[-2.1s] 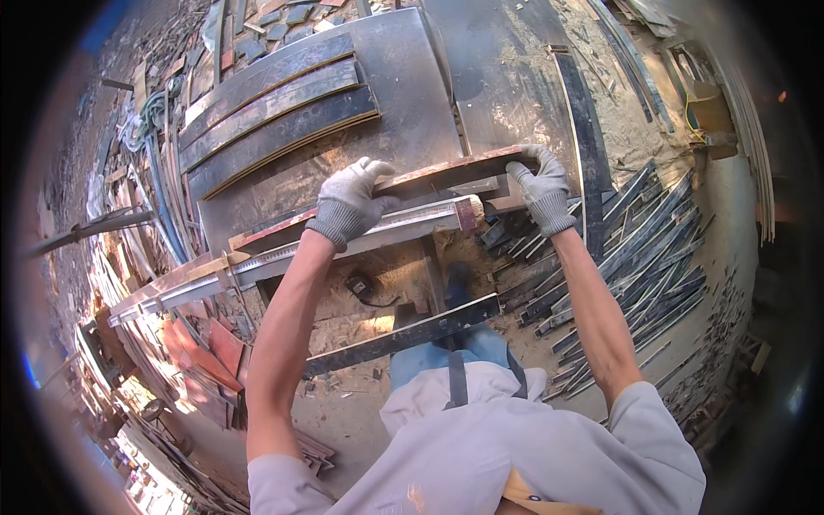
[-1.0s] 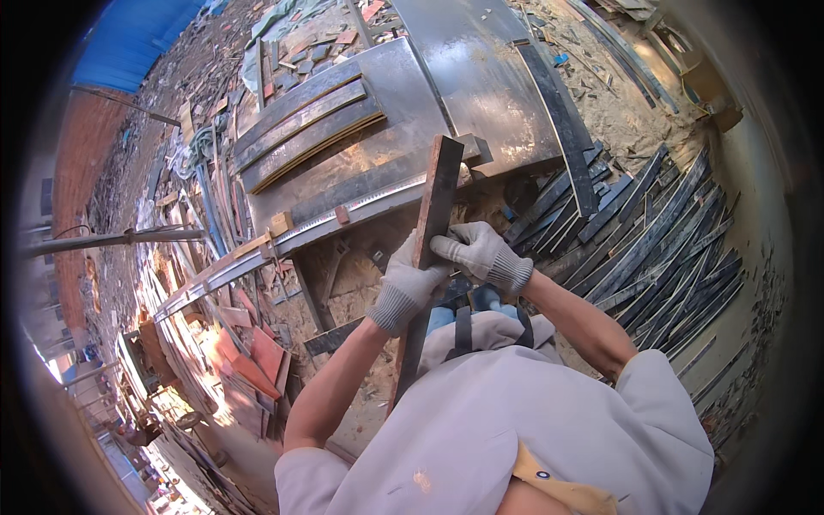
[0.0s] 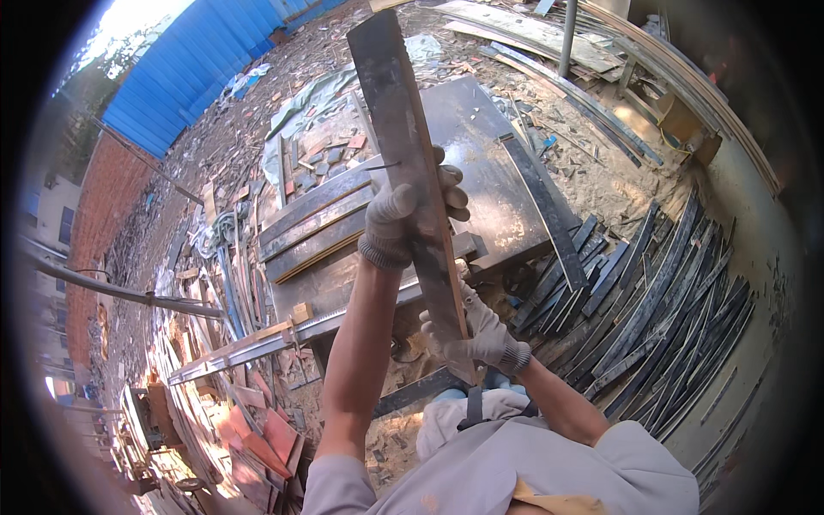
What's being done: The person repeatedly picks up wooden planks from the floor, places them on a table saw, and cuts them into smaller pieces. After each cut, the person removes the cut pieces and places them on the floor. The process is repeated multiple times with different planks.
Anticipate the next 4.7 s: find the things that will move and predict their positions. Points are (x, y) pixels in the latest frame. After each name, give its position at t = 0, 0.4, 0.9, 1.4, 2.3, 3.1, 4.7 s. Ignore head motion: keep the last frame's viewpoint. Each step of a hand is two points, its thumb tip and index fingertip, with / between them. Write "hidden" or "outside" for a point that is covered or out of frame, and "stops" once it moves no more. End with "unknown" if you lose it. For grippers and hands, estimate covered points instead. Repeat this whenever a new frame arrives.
dark plywood plank with reddish edge: (418, 200) (536, 236) (516, 228) (507, 236) (492, 251) (509, 285) (446, 295)
left hand: (387, 193)/(436, 148) (493, 255)/(481, 245) (426, 336)/(419, 332) (460, 309)/(440, 291) (490, 220)/(497, 210) (457, 237)/(469, 233) (391, 308)/(396, 310)
right hand: (447, 355)/(449, 277) (543, 311)/(557, 267) (536, 303)/(537, 267) (532, 318)/(536, 278) (547, 336)/(542, 291) (531, 340)/(518, 300) (558, 265)/(560, 256)

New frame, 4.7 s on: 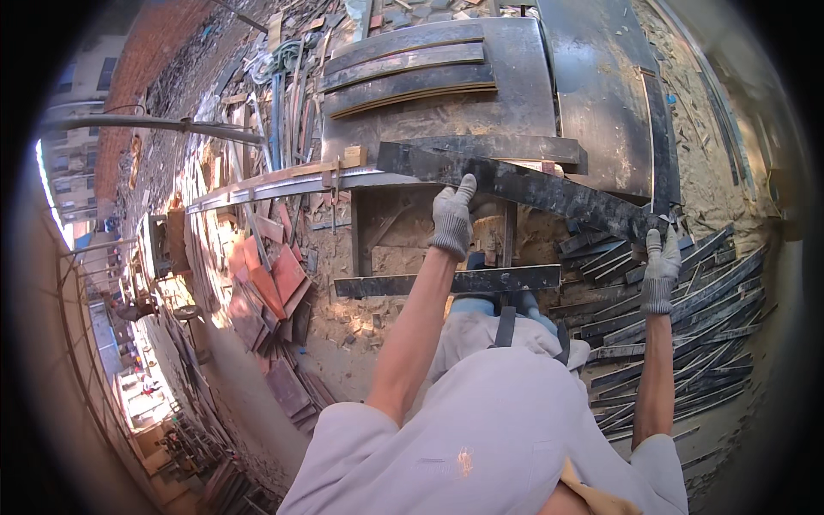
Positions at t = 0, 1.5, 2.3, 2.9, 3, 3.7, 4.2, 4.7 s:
dark plywood plank with reddish edge: (530, 188) (482, 140) (498, 131) (491, 130) (490, 125) (492, 63) (484, 49) (459, 119)
metal sliding saw table with ruler fence: (435, 109) (435, 109) (435, 109) (461, 92) (459, 88) (465, 39) (452, 30) (436, 86)
left hand: (465, 175)/(468, 179) (490, 168)/(481, 155) (504, 205)/(497, 149) (497, 168)/(488, 133) (495, 162)/(486, 127) (495, 101)/(485, 75) (487, 74)/(478, 51) (508, 176)/(490, 130)
right hand: (651, 225)/(653, 217) (570, 178)/(581, 175) (571, 182)/(585, 177) (494, 179)/(498, 168) (493, 167)/(499, 158) (500, 106)/(501, 91) (492, 81)/(493, 68) (571, 165)/(579, 178)

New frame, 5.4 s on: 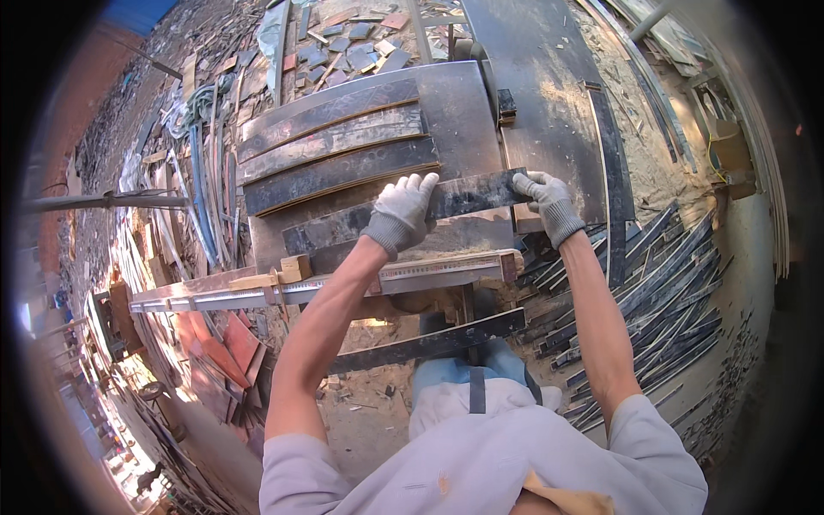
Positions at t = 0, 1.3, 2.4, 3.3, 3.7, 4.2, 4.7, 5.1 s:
dark plywood plank with reddish edge: (406, 212) (328, 163) stops
black plywood plank: (613, 180) (545, 257) (493, 274) (455, 250) (437, 239) (417, 249) (411, 258) hidden
long black plywood plank with pale edge: (418, 346) (418, 346) (418, 346) (418, 346) (418, 346) (411, 351) (436, 298) (453, 235)
left hand: (430, 219)/(433, 176) (530, 208)/(530, 179) (295, 268)/(321, 245) (300, 247)/(324, 238) (380, 281)/(370, 271) (415, 357)/(405, 329) (460, 300)/(477, 260) (474, 259)/(469, 212)
right hand: (516, 178)/(516, 179) (571, 363)/(586, 337) (627, 279)/(632, 257) (587, 222)/(581, 230) (557, 202)/(548, 200) (530, 211)/(541, 214) (615, 263)/(615, 247) (606, 209)/(604, 205)

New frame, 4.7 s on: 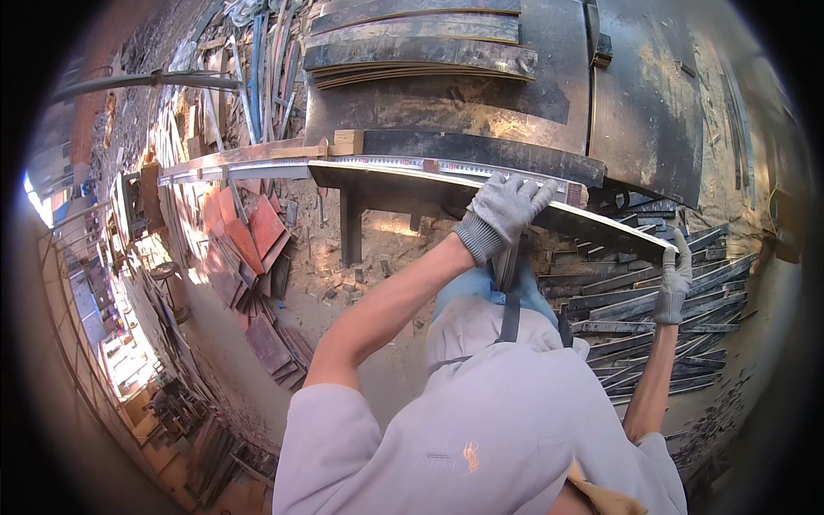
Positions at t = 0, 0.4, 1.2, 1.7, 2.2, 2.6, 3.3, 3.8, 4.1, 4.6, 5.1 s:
black plywood plank: (487, 151) hidden hidden hidden hidden hidden hidden hidden hidden hidden (473, 198)
long black plywood plank with pale edge: (496, 203) (529, 152) (522, 149) (527, 139) (532, 89) (531, 44) (493, 26) (494, 95) (510, 120) (443, 180) (467, 193)
short black plywood offcut: hidden hidden hidden hidden hidden hidden (626, 96) (646, 56) (638, 113) (678, 407) hidden
metal sliding saw table with ruler fence: (451, 80) (451, 80) (451, 80) (453, 78) (461, 37) (465, 3) outside (456, 49) (474, 65) (393, 97) (444, 121)
left hand: (522, 210)/(551, 175) (544, 179)/(553, 133) (493, 193)/(501, 129) (477, 164)/(496, 118) (492, 106)/(514, 72) (496, 61)/(515, 27) (495, 62)/(511, 19) (486, 128)/(509, 91) (502, 166)/(525, 120) (451, 210)/(460, 154) (486, 240)/(490, 176)
right hand: (671, 245)/(674, 232) (676, 193)/(675, 189) (640, 182)/(645, 179) (628, 191)/(634, 156) (640, 150)/(640, 113) (642, 106)/(640, 77) (651, 97)/(652, 90) (666, 80)/(658, 70) (668, 149)/(663, 138) (657, 398)/(654, 393) (564, 212)/(569, 210)

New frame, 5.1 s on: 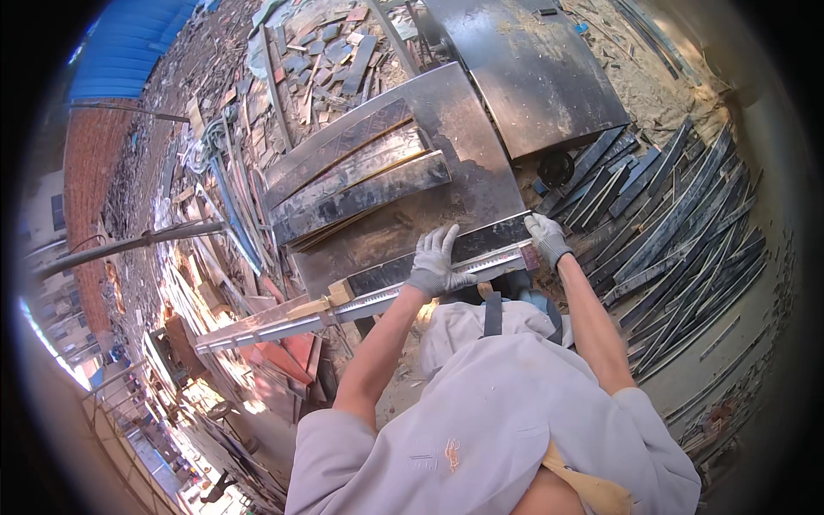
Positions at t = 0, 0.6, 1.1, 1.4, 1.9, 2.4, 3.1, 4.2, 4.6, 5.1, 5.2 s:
black plywood plank: (440, 255) (386, 168) (381, 209) (368, 198) hidden hidden hidden hidden hidden hidden hidden
long black plywood plank with pale edge: (440, 252) (375, 165) (375, 204) (366, 193) (391, 153) hidden hidden hidden hidden hidden hidden
pair of long dark plywood strips: hidden hidden hidden hidden (720, 383) (720, 383) (720, 383) (720, 383) (720, 383) (703, 397) (706, 398)
metal sliding saw table with ruler fence: (399, 200) (405, 208) (405, 208) (405, 208) (448, 169) (399, 219) stops
left hand: (473, 283)/(451, 229) (387, 184)/(380, 153) (377, 226)/(361, 168) (369, 213)/(354, 162) (387, 141)/(374, 117) (493, 156)/(488, 146) (533, 298)/(528, 289) (675, 382)/(672, 379) (697, 362)/(697, 347) (701, 348)/(698, 340) (703, 358)/(699, 353)
right hand: (532, 223)/(538, 218) (488, 133)/(492, 131) (478, 150)/(490, 155) (457, 152)/(471, 167) (540, 220)/(531, 223) (513, 386)/(505, 388) (560, 429)/(556, 427) (654, 466)/(651, 465) (655, 432)/(654, 435) (662, 417)/(667, 421) (661, 416)/(665, 421)

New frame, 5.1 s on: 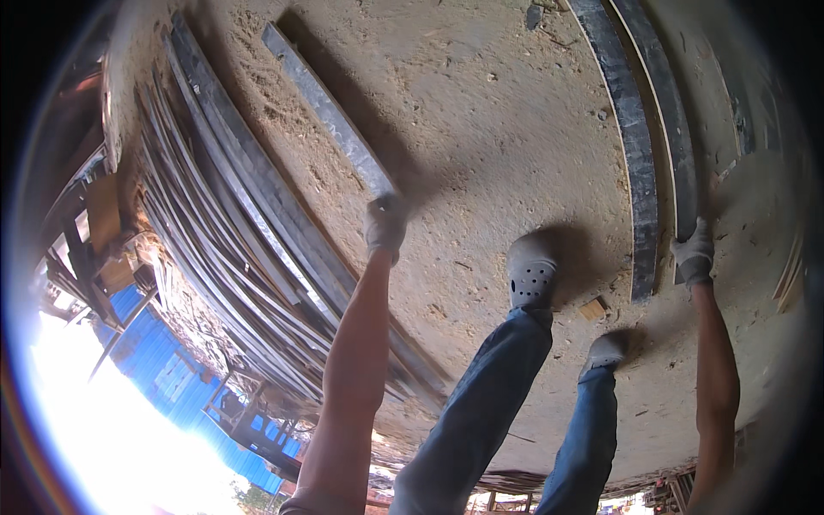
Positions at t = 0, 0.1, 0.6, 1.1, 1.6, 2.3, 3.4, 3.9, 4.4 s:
mottled blue-grey plywood plank: (331, 113) (344, 132) (354, 394) outside outside (308, 514) (307, 470) (305, 465) (305, 474)
pair of long dark plywood strips: (650, 116) (650, 114) (625, 132) (726, 343) (473, 458) (304, 429) (322, 392) stops
left hand: (414, 204)/(399, 208) (415, 235)/(418, 228) (433, 391)/(468, 374) outside outside outside (311, 472)/(301, 467) (313, 468)/(300, 459) (321, 475)/(307, 470)
right hand: (672, 241)/(698, 216) (659, 258)/(689, 237) (630, 262)/(657, 247) (644, 501)/(645, 472) outside (304, 498)/(313, 480) (295, 462)/(285, 454) (298, 461)/(292, 453) (293, 448)/(293, 443)

